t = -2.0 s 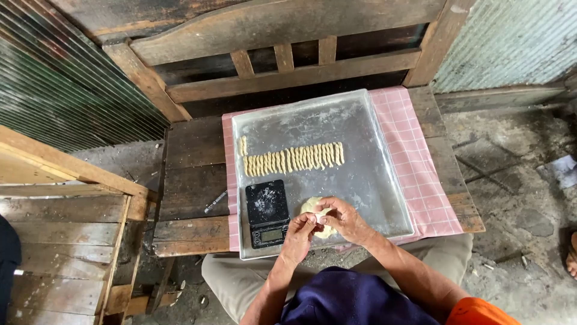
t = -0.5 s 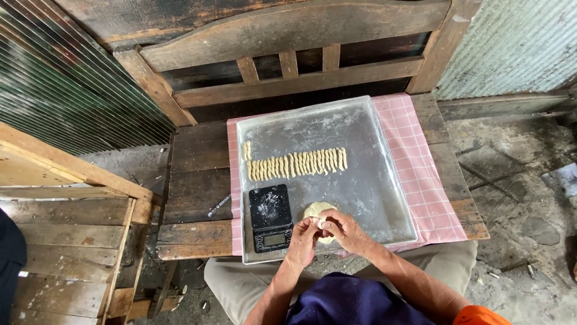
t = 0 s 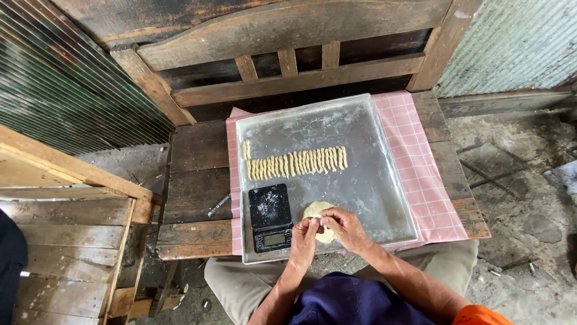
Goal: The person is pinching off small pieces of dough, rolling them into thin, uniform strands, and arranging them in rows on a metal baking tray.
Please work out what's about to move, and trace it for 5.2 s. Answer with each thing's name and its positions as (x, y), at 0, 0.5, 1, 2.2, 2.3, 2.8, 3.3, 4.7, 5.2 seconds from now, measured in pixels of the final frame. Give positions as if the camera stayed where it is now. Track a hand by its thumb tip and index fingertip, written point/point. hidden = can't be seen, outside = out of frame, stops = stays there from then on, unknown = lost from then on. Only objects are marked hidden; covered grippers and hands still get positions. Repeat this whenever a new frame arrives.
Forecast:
small piece of dough: (318, 220) (322, 222) (320, 221) (359, 191) (361, 189) (363, 192) (366, 194) hidden hidden
left hand: (316, 220)/(325, 230) (315, 220)/(323, 233) (315, 217)/(324, 234) (335, 249)/(328, 249) stops
right hand: (322, 220)/(319, 220) (322, 222)/(321, 215) (326, 218)/(324, 225) (350, 190)/(354, 178) (357, 184)/(357, 178) (341, 186)/(343, 164) (345, 167)/(351, 149) (340, 177)/(339, 157) (342, 190)/(341, 168)

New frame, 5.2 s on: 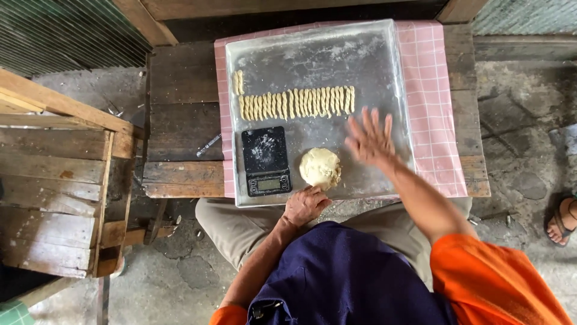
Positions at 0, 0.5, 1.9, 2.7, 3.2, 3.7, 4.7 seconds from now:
right hand: (346, 138)/(348, 113) (341, 161)/(340, 139) (344, 147)/(353, 124) (340, 128)/(349, 102) (330, 140)/(333, 111) (344, 106)/(351, 84) (344, 136)/(353, 115)

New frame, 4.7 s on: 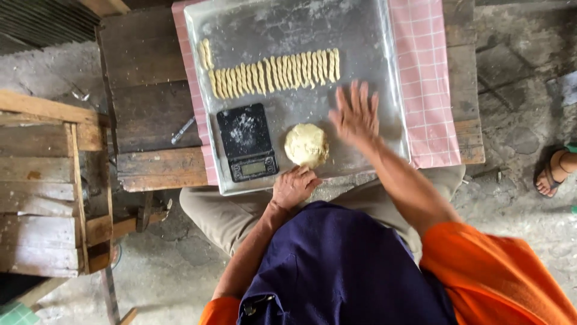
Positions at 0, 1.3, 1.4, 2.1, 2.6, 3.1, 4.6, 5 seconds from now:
small piece of dough: hidden hidden hidden hidden (346, 94) hidden (343, 108) (342, 112)
right hand: (330, 110)/(338, 85) (332, 139)/(343, 108) (332, 131)/(340, 105) (331, 135)/(346, 106) (342, 68)/(354, 43) (333, 114)/(343, 87) (343, 82)/(355, 53) (335, 106)/(345, 80)

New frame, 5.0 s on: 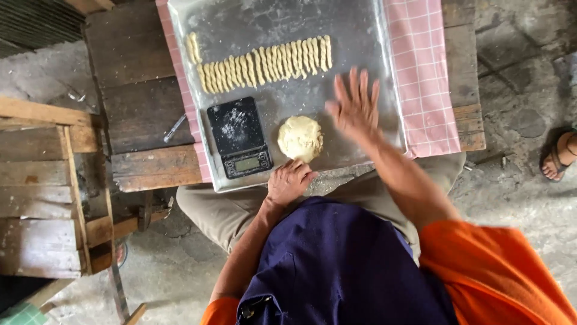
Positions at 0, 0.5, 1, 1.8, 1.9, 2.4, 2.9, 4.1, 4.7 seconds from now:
small piece of dough: (335, 105) (333, 110) (353, 109) (345, 104) (334, 103) (348, 116) (346, 117) (348, 115) (351, 115)
right hand: (327, 99)/(336, 72) (331, 97)/(335, 73) (322, 143)/(324, 142) (334, 107)/(337, 107) (333, 102)/(334, 101) (361, 100)/(360, 95) (356, 105)/(353, 104) (349, 112)/(348, 111) (355, 126)/(345, 117)

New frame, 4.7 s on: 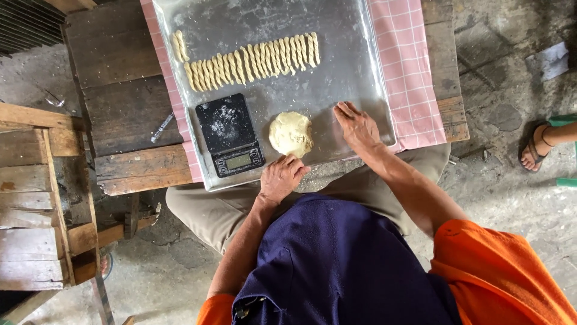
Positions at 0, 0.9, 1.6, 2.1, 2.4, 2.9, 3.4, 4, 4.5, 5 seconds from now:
small piece of dough: (340, 108) (344, 108) hidden hidden hidden hidden (343, 92) (333, 107) (330, 103) (327, 99)
right hand: (345, 120)/(335, 111) (340, 101)/(341, 106) (326, 104)/(330, 82) (312, 103)/(310, 66) (316, 99)/(316, 79) (309, 118)/(305, 89) (328, 51)/(328, 28) (336, 108)/(333, 105) (313, 79)/(323, 52) (304, 113)/(304, 81)

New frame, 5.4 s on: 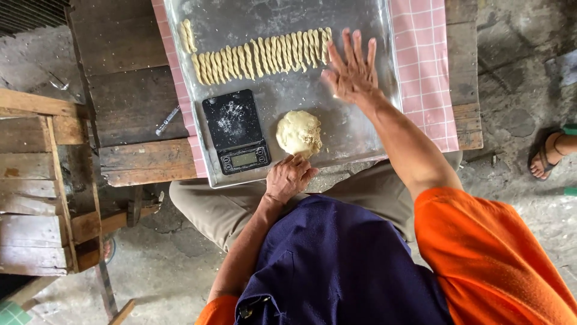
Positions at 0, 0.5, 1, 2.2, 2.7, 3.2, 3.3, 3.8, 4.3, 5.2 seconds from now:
small piece of dough: (337, 97) (335, 100) (342, 102) hidden hidden hidden hidden (342, 107) (346, 111) hidden
right hand: (323, 70)/(329, 36) (318, 72)/(321, 40) (324, 71)/(324, 42) (326, 85)/(340, 53) (320, 104)/(325, 76) (317, 107)/(321, 75) (321, 79)/(329, 46) (325, 75)/(334, 43) (323, 73)/(328, 42) (315, 118)/(315, 87)

